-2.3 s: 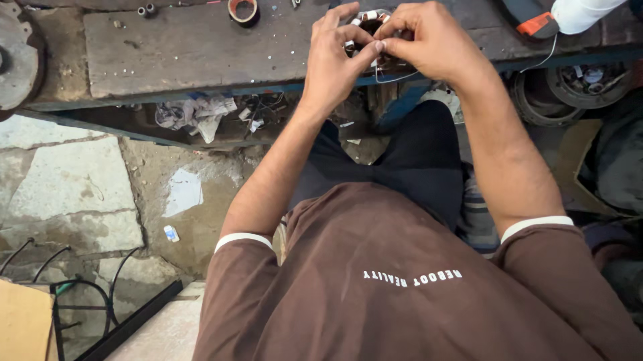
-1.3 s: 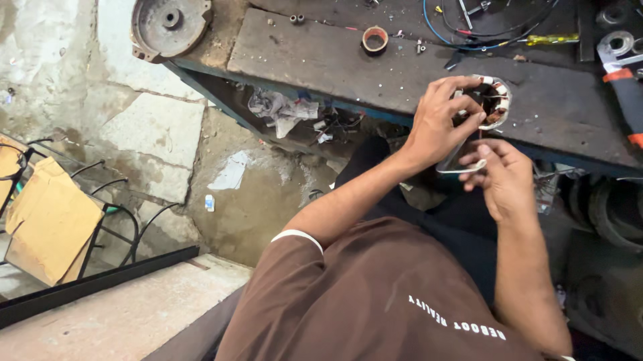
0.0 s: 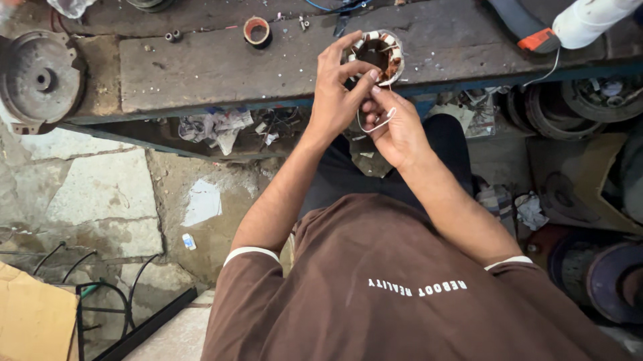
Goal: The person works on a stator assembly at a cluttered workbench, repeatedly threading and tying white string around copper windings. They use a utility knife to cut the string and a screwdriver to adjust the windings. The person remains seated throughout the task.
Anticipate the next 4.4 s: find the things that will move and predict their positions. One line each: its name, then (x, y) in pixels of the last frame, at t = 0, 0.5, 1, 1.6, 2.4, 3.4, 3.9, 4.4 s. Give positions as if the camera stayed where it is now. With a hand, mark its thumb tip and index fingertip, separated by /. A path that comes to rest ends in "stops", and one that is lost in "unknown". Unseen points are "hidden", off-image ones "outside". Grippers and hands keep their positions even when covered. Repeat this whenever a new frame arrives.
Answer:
white binding string: (372, 127) (395, 95) (363, 104) (411, 85) (397, 36) (377, 119) (397, 118) (390, 113)
left hand: (374, 76)/(374, 70) (396, 122)/(393, 98) (376, 126)/(373, 120) (425, 112)/(424, 102) (391, 40)/(403, 12) (376, 75)/(392, 56) (378, 79)/(381, 67) (377, 79)/(376, 70)
right hand: (377, 89)/(374, 93) (391, 94)/(387, 102) (408, 123)/(410, 128) (425, 125)/(426, 129) (420, 132)/(422, 139) (431, 185)/(433, 186) (443, 195)/(443, 194) (391, 125)/(399, 105)

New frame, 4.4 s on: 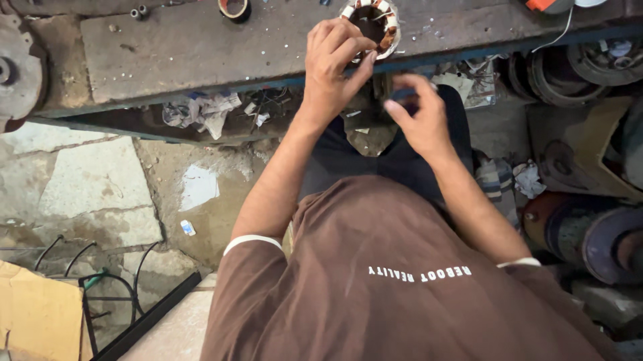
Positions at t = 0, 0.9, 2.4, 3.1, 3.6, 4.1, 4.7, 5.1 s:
white binding string: (388, 92) (371, 81) (380, 83) (398, 107) (396, 108) (361, 85) (338, 43) (337, 45)
thin copper wire needle: hidden hidden (401, 83) hidden hidden hidden (446, 42) (401, 67)
left hand: (372, 57)/(370, 47) (369, 55)/(370, 42) (373, 63)/(367, 36) (408, 151)/(419, 132) (410, 153)/(419, 146) (385, 154)/(361, 125) (398, 134)/(394, 120) (396, 129)/(391, 129)
right hand: (389, 106)/(396, 84) (353, 114)/(359, 103) (404, 104)/(411, 128) (409, 165)/(401, 175) (444, 159)/(448, 156) (420, 138)/(418, 128) (422, 112)/(398, 112) (411, 110)/(399, 108)

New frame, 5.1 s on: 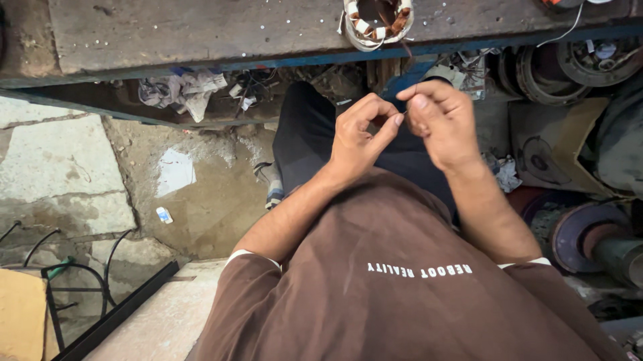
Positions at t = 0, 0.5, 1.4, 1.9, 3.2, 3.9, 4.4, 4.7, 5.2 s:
stator with copper windings: (378, 17) (378, 17) (378, 17) (378, 17) (378, 17) (378, 9) (379, 4) stops
white binding string: (342, 22) (340, 61) (426, 44) (472, 34) (420, 39) outside outside outside outside
thin copper wire needle: (409, 52) (384, 80) (387, 100) (393, 100) hidden hidden (387, 52) hidden hidden
left hand: (398, 118)/(393, 118) (397, 136)/(390, 134) (380, 112)/(376, 119) (386, 115)/(388, 121) (376, 41)/(370, 37) (372, 34)/(365, 34) (377, 29)/(370, 30) (382, 32)/(378, 26) (380, 33)/(375, 27)
right hand: (416, 99)/(402, 97) (395, 107)/(397, 86) (398, 92)/(399, 90) (414, 81)/(416, 76) outside outside (382, 11)/(385, 3) (387, 13)/outside (375, 59)/(374, 68)

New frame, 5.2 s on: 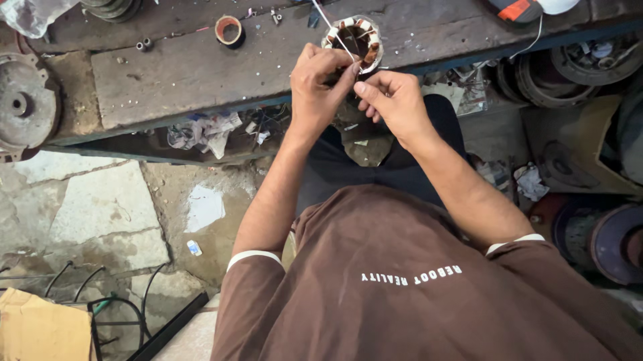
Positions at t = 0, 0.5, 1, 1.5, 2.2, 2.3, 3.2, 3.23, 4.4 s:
white binding string: (334, 32) (358, 26) (383, 87) (389, 102) (397, 108) (393, 110) (368, 103) (366, 102) (380, 83)
thin copper wire needle: hidden hidden hidden (444, 158) (442, 170) (426, 168) (427, 166) (428, 162) (439, 77)
left hand: (357, 67)/(352, 62) (365, 63)/(360, 59) (370, 41)/outside (373, 68)/(373, 47) (361, 73)/(364, 53) (361, 72)/(363, 49) (410, 156)/(410, 146) (409, 156)/(409, 145) (350, 107)/(345, 95)
right hand: (358, 87)/(359, 95) (379, 84)/(380, 95) (443, 167)/(446, 176) (470, 168)/(469, 170) (518, 184)/(509, 197) (474, 180)/(476, 192) (469, 132)/(466, 145) (472, 127)/(469, 139) (448, 91)/(442, 79)

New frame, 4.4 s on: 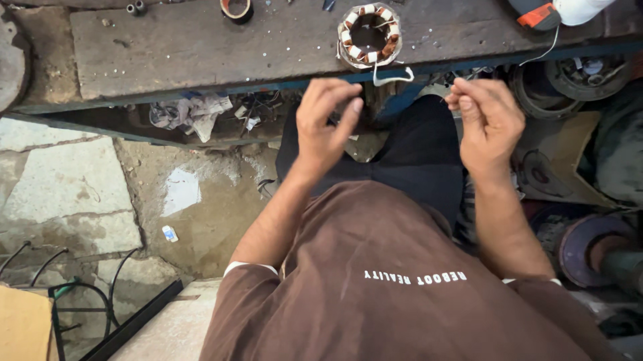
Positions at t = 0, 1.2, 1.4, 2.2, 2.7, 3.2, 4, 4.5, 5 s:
stator with copper windings: (369, 35) (369, 35) (369, 35) (369, 35) (377, 38) (377, 64) (375, 42) stops
white binding string: (392, 78) (360, 37) (349, 74) (375, 90) (391, 109) (413, 133) (408, 99) (395, 92) (376, 97)
thin copper wire needle: (454, 78) (399, 75) (391, 95) (383, 50) (390, 49) (397, 47) (398, 33) (407, 93) (395, 93)
left hand: (359, 101)/(356, 87) (375, 106)/(384, 106) (384, 112)/(385, 104) (366, 53)/(358, 48) (388, 88)/(365, 46) (384, 93)/(374, 76) (385, 77)/(367, 2) (382, 74)/(367, 5) (381, 63)/(363, 9)
right hand: (462, 94)/(457, 81) (403, 96)/(401, 87) (405, 91)/(401, 82) (403, 40)/(403, 32) (402, 20)/(404, 9) (416, 60)/(421, 50) (403, 38)/(405, 33) (400, 22)/(403, 19) (393, 29)/(395, 27)

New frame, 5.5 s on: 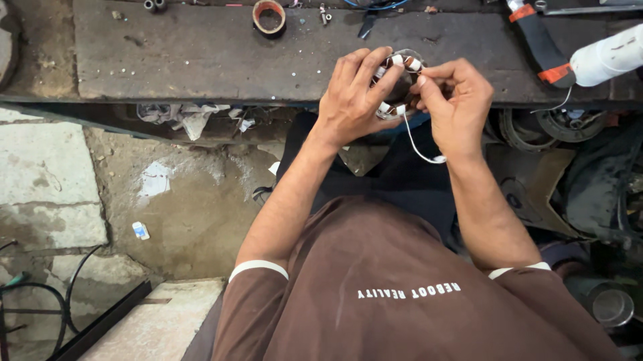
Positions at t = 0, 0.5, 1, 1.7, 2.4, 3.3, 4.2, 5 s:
white binding string: (415, 146) (415, 141) (402, 144) (356, 111) (361, 124) (414, 75) (422, 63) (398, 119)
thin copper wire needle: (421, 139) (425, 140) (428, 141) (417, 110) (405, 76) hidden hidden (427, 184)
left hand: (404, 108)/(400, 61) (401, 112)/(398, 71) (398, 114)/(397, 70) (405, 115)/(405, 84) (406, 113)/(401, 92) (402, 92)/(399, 84) (426, 68)/(417, 67) (403, 106)/(407, 98)
right hand: (422, 76)/(424, 75) (419, 70)/(423, 69) (416, 77)/(420, 76) (408, 76)/(411, 63) (409, 80)/(409, 68) (422, 106)/(428, 107) (453, 146)/(452, 150) (435, 188)/(436, 186)

